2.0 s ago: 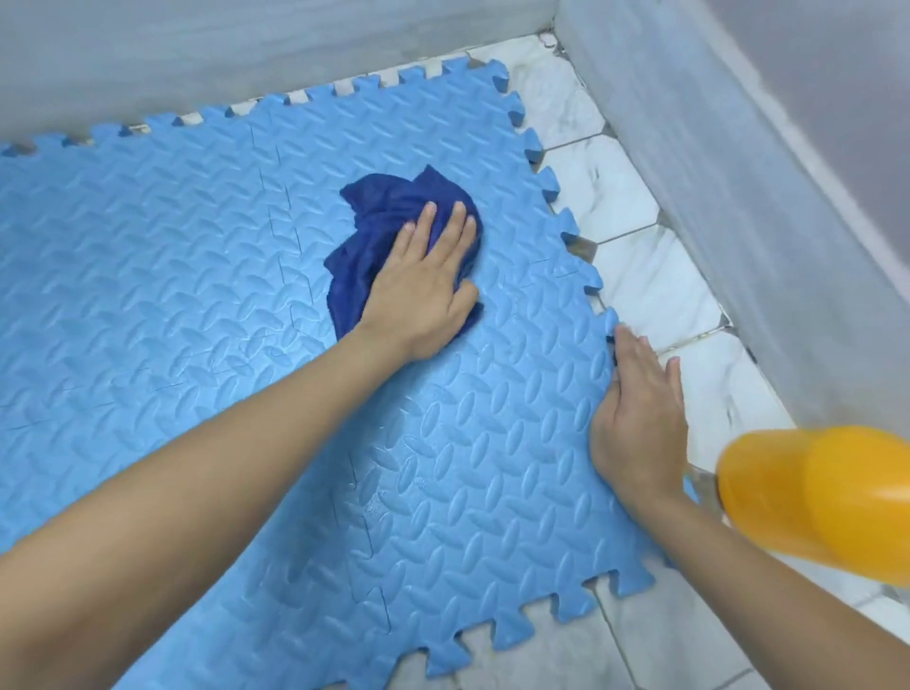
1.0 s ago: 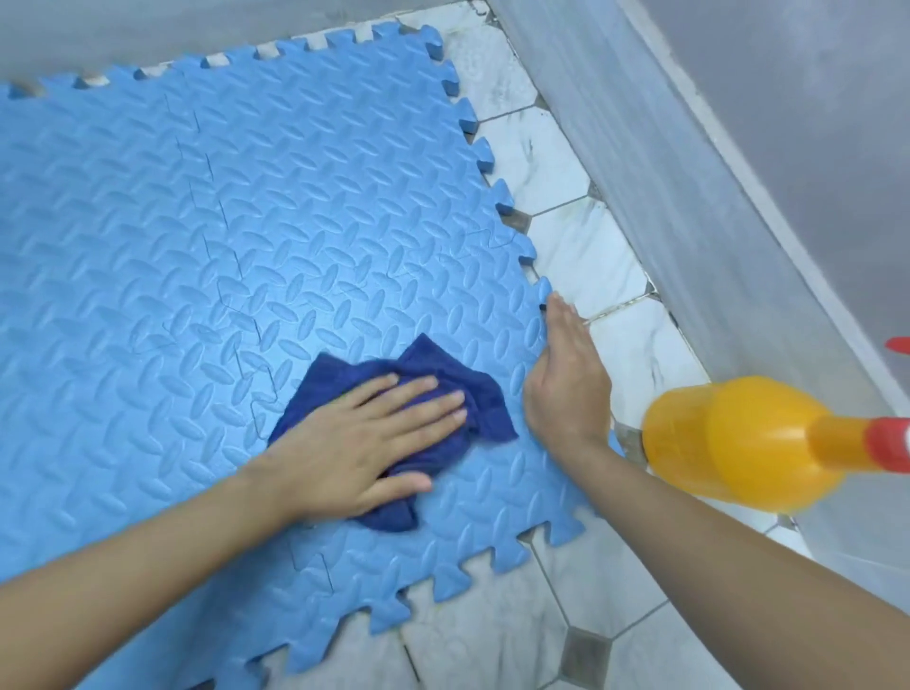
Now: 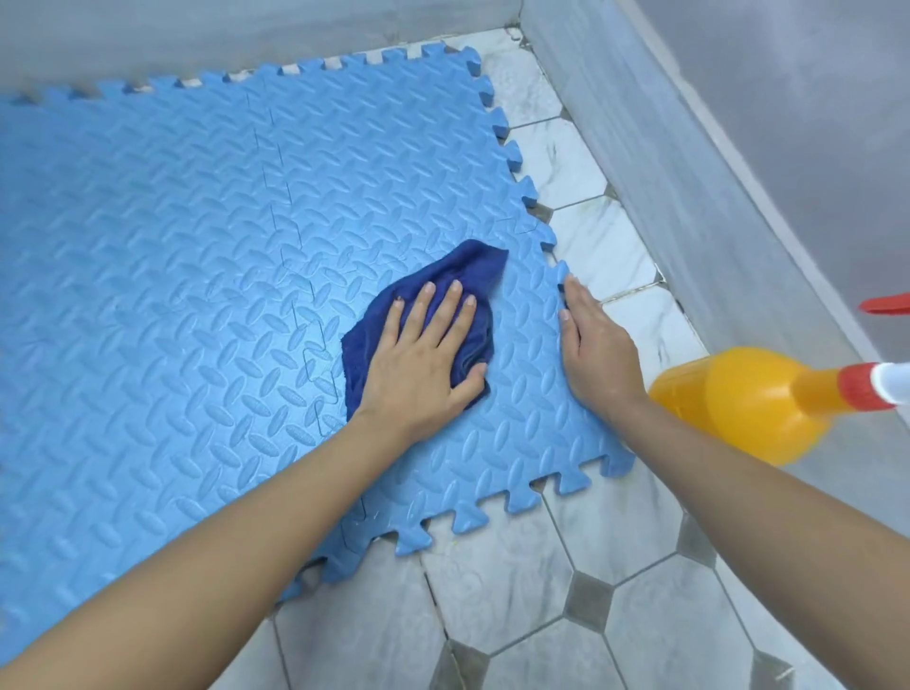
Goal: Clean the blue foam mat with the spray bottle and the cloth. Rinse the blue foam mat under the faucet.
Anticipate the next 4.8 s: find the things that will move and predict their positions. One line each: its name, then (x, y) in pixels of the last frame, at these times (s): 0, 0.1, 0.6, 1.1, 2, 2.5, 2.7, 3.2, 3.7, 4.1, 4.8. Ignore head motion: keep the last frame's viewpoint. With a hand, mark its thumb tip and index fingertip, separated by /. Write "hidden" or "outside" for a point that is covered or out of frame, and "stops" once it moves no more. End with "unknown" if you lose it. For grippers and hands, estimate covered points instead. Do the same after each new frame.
blue foam mat: (301, 292) (301, 292) (301, 292) (301, 292) (301, 292) (320, 296) (322, 295) (231, 85) outside outside outside
dark blue cloth: (424, 327) (425, 328) (458, 401) (516, 396) (643, 524) (643, 524) (643, 524) hidden hidden hidden hidden
left hand: (483, 366)/(467, 299) (494, 391)/(474, 312) (498, 475)/(494, 388) (504, 461)/(508, 444) (482, 412)/(460, 352) (62, 348)/outside (11, 287)/outside outside outside outside outside
right hand: (567, 310)/(571, 275) (566, 311)/(571, 276) (565, 320)/(576, 282) (643, 493)/(675, 436) (584, 421)/(628, 361) (469, 231)/(535, 192) (513, 163)/(551, 209) outside outside unknown

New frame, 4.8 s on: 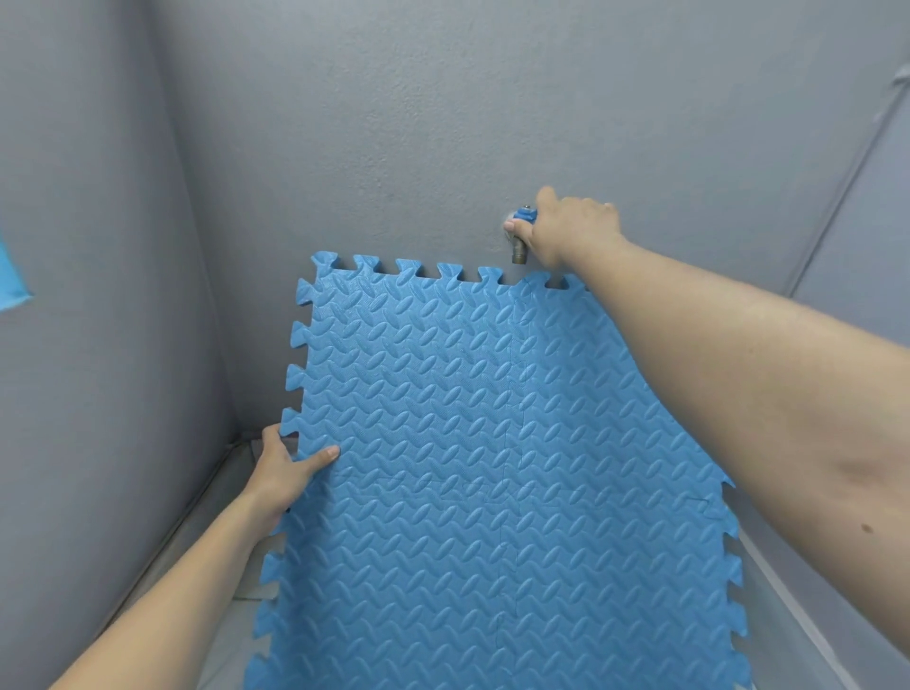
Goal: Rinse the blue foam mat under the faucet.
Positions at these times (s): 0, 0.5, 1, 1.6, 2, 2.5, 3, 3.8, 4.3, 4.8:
blue foam mat: (509, 491) (546, 514) (422, 513) (569, 522) (479, 528) (472, 535) (460, 537) (463, 519) (465, 549) (472, 544)
blue faucet handle: (532, 213) (531, 214) (532, 215) (532, 215) (561, 215) (561, 215) (561, 215) (553, 206) (560, 212) (560, 212)
left hand: (339, 444)/(299, 426) (386, 447)/(371, 444) (261, 426)/(233, 431) (393, 443)/(368, 447) (311, 446)/(269, 452) (296, 448)/(254, 451) (296, 446)/(253, 452) (291, 446)/(249, 452) (288, 470)/(238, 481) (306, 458)/(234, 464)
right hand: (510, 216)/(552, 210) (511, 217)/(552, 211) (525, 217)/(553, 212) (525, 217)/(556, 209) (545, 394)/(578, 364) (556, 609)/(563, 553) (457, 561)/(446, 506) (587, 295)/(596, 209) (638, 482)/(704, 478) (677, 474)/(710, 475)

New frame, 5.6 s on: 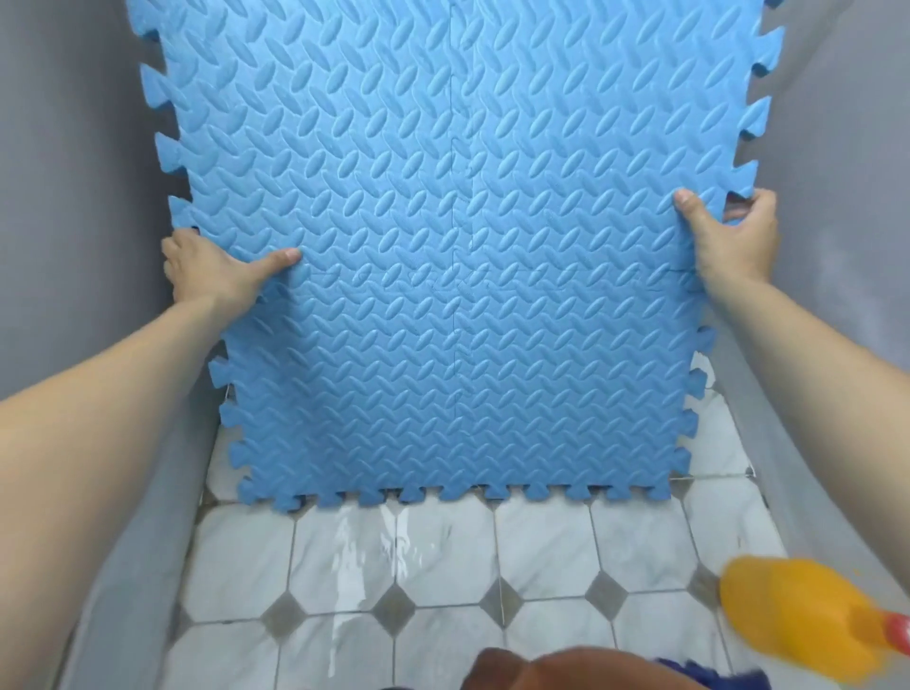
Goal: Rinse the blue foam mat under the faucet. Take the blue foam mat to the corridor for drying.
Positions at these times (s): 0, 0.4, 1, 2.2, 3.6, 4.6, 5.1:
blue foam mat: (455, 267) (470, 252) hidden hidden hidden hidden outside
left hand: (300, 240)/(195, 232) (243, 248)/(107, 267) unknown
right hand: (682, 188)/(722, 194) (729, 177)/(777, 183) unknown

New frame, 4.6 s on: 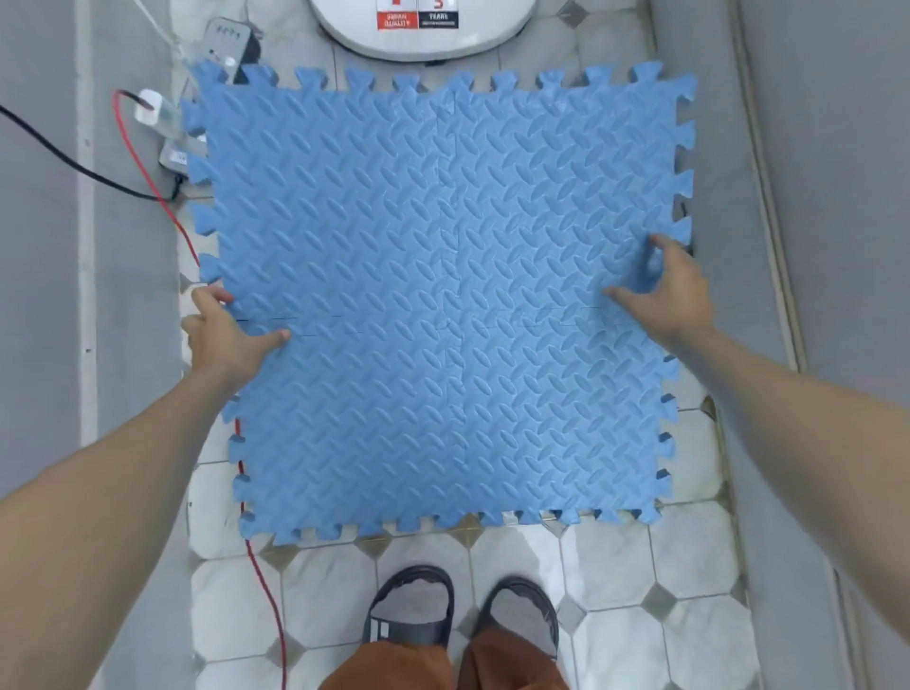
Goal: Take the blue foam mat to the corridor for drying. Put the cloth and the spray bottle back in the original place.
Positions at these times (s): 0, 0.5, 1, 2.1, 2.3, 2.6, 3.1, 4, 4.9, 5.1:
blue foam mat: (448, 313) (449, 335) (449, 335) (449, 335) (449, 335) (449, 335) hidden hidden hidden hidden
left hand: (289, 329)/(229, 302) (330, 358)/(273, 294) unknown
right hand: (604, 287)/(650, 239) (584, 354)/(642, 283) unknown

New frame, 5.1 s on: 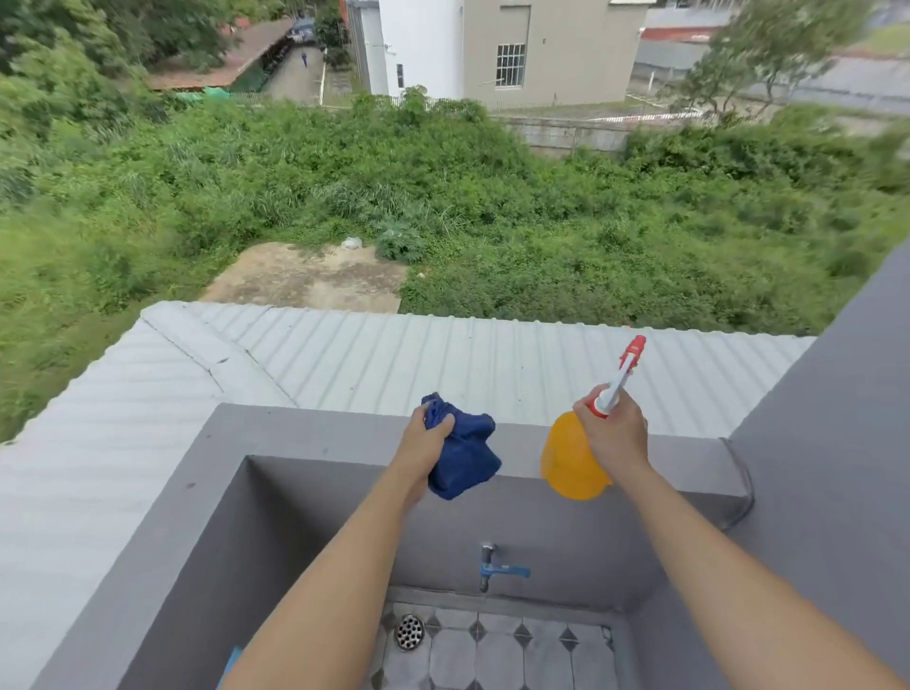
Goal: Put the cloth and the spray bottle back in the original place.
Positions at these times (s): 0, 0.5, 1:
dark blue cloth: (461, 450) (487, 439) (487, 437)
orange spray bottle: (580, 451) (572, 429) (567, 429)
left hand: (451, 413)/(448, 403) (466, 427)/(456, 405) (516, 476)/(520, 422)
right hand: (581, 403)/(588, 409) (587, 392)/(588, 396) (586, 392)/(599, 393)

